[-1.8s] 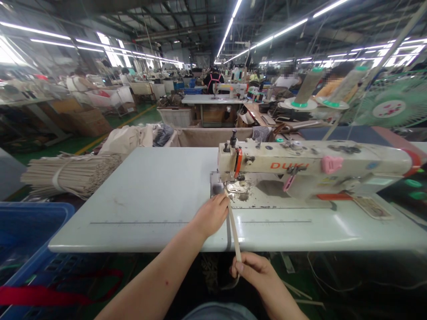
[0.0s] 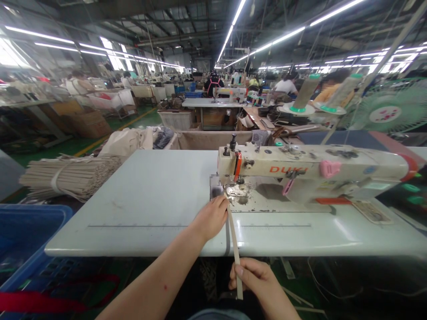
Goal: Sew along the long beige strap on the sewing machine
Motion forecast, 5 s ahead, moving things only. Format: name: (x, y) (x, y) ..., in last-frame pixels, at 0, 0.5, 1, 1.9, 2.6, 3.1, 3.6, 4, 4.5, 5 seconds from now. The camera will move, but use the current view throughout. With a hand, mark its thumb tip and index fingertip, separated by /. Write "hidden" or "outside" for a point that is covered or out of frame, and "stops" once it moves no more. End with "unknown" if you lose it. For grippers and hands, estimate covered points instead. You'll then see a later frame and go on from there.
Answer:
right hand: (233, 263)/(231, 278) (230, 254)/(228, 260) (232, 258)/(229, 267) (233, 260)/(231, 272) (233, 258)/(227, 259) (234, 260)/(230, 271) (235, 260)/(231, 275) (234, 260)/(231, 278) (233, 266)/(232, 280) (233, 256)/(228, 261)

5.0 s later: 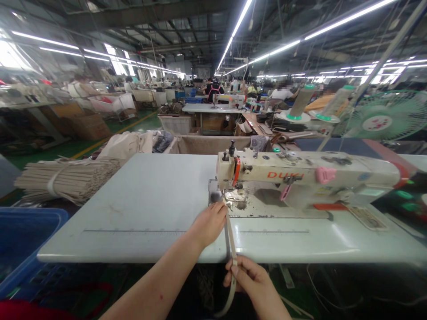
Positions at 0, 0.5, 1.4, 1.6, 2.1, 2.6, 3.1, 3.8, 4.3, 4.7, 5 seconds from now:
right hand: (230, 262)/(226, 268) (231, 266)/(228, 280) (233, 266)/(229, 283) (233, 268)/(229, 283) (231, 276)/(230, 287) (232, 265)/(227, 275) (233, 266)/(228, 281) (232, 267)/(230, 285) (232, 271)/(230, 284) (230, 267)/(228, 276) (230, 262)/(225, 270)

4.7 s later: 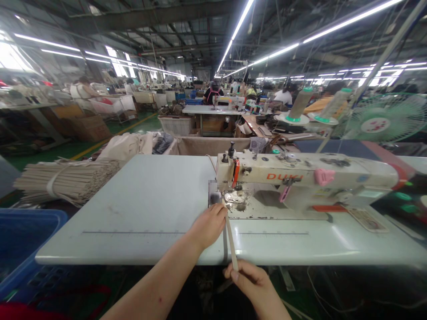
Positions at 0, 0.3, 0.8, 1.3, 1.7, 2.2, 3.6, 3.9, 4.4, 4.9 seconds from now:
right hand: (229, 269)/(227, 278) (230, 264)/(224, 272) (231, 268)/(227, 282) (232, 268)/(228, 284) (231, 269)/(227, 285) (228, 276)/(229, 288) (232, 266)/(228, 284) (232, 267)/(228, 285) (233, 268)/(229, 283) (229, 271)/(226, 277)

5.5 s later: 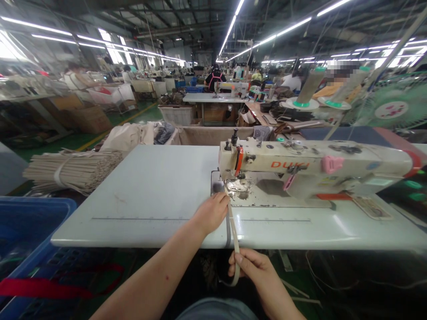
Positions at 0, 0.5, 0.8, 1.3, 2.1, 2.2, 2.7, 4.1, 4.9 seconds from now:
right hand: (234, 252)/(230, 262) (234, 253)/(230, 265) (234, 252)/(231, 265) (234, 254)/(231, 268) (234, 250)/(229, 257) (234, 251)/(229, 261) (236, 251)/(231, 267) (233, 259)/(232, 269) (238, 247)/(230, 244)

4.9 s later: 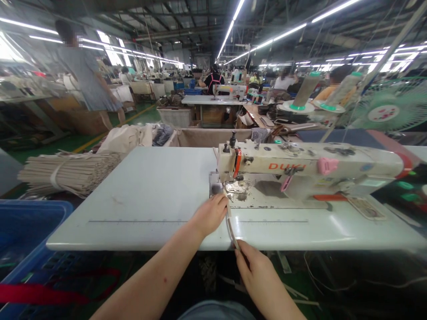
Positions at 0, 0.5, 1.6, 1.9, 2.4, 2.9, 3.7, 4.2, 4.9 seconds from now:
right hand: (236, 248)/(229, 245) (244, 246)/(240, 243) (234, 250)/(229, 272) (231, 258)/(229, 279) (228, 243)/(224, 241) (231, 249)/(227, 258) (232, 253)/(228, 270) (232, 257)/(230, 273) (231, 251)/(227, 261)

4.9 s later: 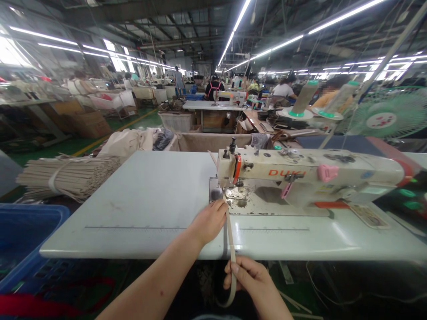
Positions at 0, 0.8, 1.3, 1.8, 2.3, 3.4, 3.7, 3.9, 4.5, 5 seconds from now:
right hand: (230, 261)/(226, 271) (232, 262)/(228, 279) (232, 262)/(228, 279) (231, 266)/(229, 280) (228, 257)/(224, 259) (232, 261)/(227, 278) (231, 262)/(228, 279) (232, 263)/(228, 278) (229, 267)/(230, 280) (231, 255)/(226, 266)

